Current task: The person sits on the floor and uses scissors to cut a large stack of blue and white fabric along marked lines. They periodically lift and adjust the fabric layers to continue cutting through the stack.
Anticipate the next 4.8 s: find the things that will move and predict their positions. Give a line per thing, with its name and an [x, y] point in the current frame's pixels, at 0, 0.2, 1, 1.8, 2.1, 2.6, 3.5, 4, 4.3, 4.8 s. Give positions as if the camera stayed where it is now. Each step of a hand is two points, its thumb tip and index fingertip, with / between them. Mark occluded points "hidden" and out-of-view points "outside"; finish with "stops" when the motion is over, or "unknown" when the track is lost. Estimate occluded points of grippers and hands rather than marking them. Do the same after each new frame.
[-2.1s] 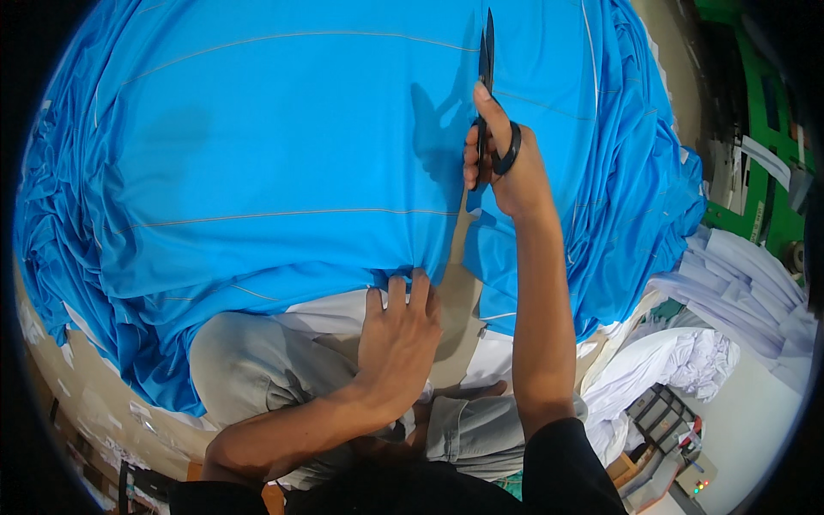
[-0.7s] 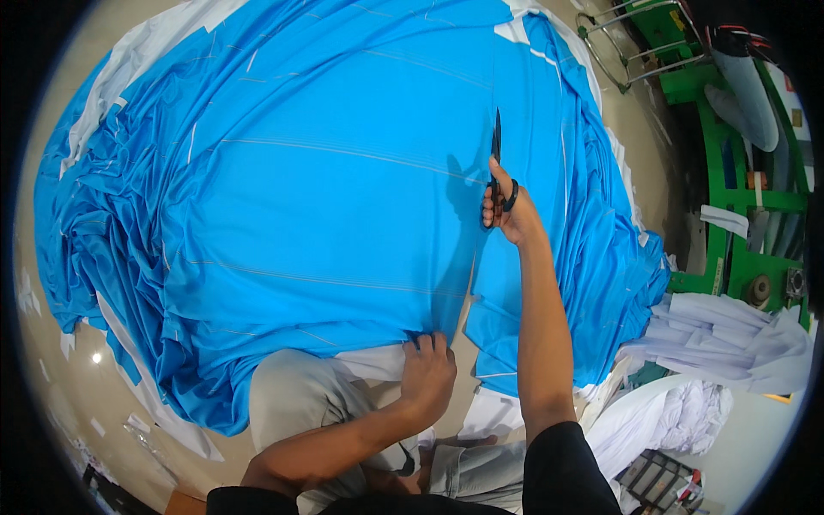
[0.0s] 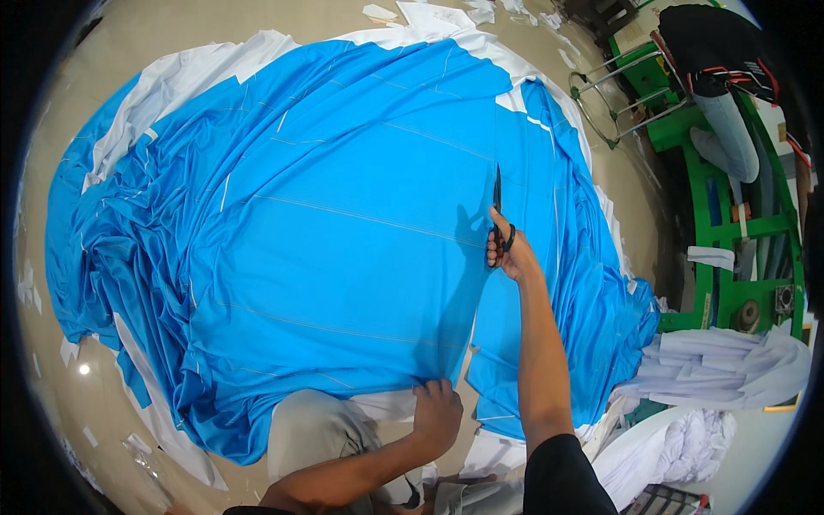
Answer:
black fabric scissors: [497, 218] [494, 219] [499, 195] [500, 173] [499, 169] [501, 153] [499, 140] [515, 163] [532, 267] [533, 396]
large blue and white fabric: [354, 234] [354, 234] [354, 234] [354, 234] [354, 234] [354, 234] [354, 234] [354, 234] [377, 220] [401, 279]
left hand: [455, 417]/[443, 398] [454, 415]/[444, 398] [457, 420]/[442, 403] [457, 422]/[442, 404] [457, 421]/[442, 405] [460, 421]/[441, 405] [460, 419]/[443, 406] [461, 379]/[445, 368] [419, 330]/[408, 295] [425, 417]/[406, 381]
right hand: [493, 211]/[494, 239] [486, 213]/[490, 238] [491, 189]/[494, 216] [492, 166]/[496, 193] [489, 161]/[495, 187] [493, 143]/[494, 169] [491, 130]/[495, 154] [501, 162]/[512, 185] [520, 280]/[542, 272] [519, 419]/[535, 406]

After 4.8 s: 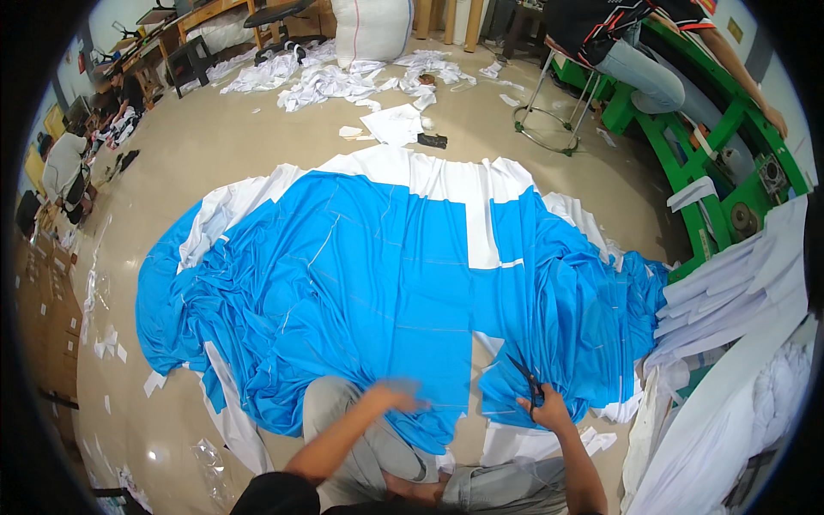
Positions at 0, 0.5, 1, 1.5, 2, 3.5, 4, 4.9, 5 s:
black fabric scissors: [530, 379] [509, 342] [494, 370] [468, 341] [462, 310] [456, 269] [454, 249] [454, 215] [453, 217]
left hand: [427, 403]/[415, 381] [344, 330]/[311, 298] [418, 337]/[406, 287] unknown
right hand: [519, 401]/[539, 390] [500, 362]/[524, 347] [483, 380]/[491, 388] [467, 342]/[468, 365] [455, 311]/[460, 332] [448, 266]/[457, 287] [446, 247]/[454, 268] [447, 211]/[454, 230] [444, 211]/[453, 229]

